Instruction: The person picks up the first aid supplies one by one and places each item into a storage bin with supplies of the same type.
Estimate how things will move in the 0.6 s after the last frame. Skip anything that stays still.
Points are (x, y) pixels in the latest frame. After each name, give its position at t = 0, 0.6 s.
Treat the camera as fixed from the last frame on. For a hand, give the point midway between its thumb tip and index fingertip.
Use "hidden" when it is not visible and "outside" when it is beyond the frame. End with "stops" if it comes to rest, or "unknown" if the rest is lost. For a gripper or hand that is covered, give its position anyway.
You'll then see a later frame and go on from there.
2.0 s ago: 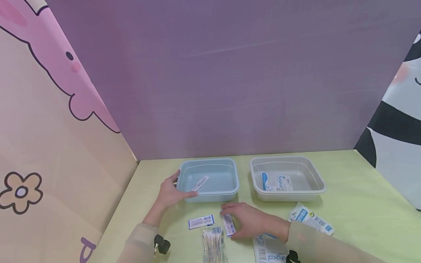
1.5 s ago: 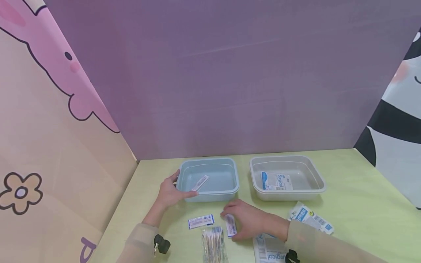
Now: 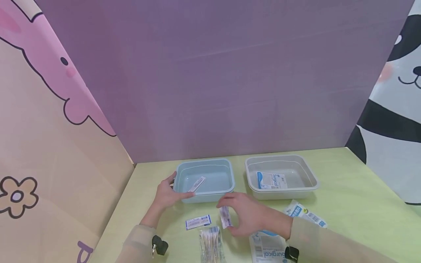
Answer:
white and blue wrapped adhesive bandage: (226, 216) (222, 198)
right hand: (230, 214) (228, 198)

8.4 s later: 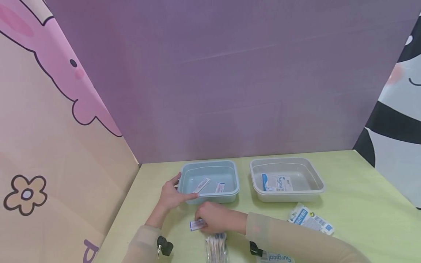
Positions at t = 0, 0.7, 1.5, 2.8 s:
white and blue wrapped adhesive bandage: (201, 224) (199, 224) (207, 213) (214, 182)
right hand: (208, 223) (207, 222) (215, 212) (216, 183)

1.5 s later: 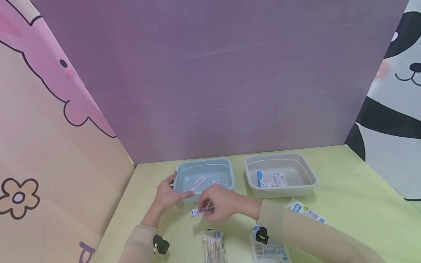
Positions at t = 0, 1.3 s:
white and blue wrapped adhesive bandage: (203, 210) (209, 180)
right hand: (211, 210) (211, 181)

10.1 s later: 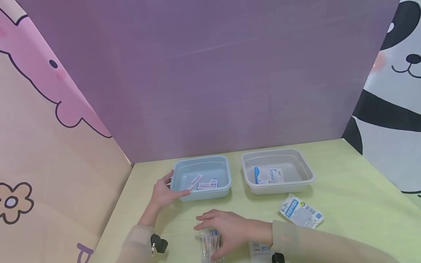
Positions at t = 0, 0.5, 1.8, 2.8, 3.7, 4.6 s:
clear bag of cotton swabs: (211, 247) (211, 247) (211, 249) (210, 230) (211, 188) (209, 172)
right hand: (210, 239) (211, 245) (212, 255) (218, 232) (217, 191) (215, 173)

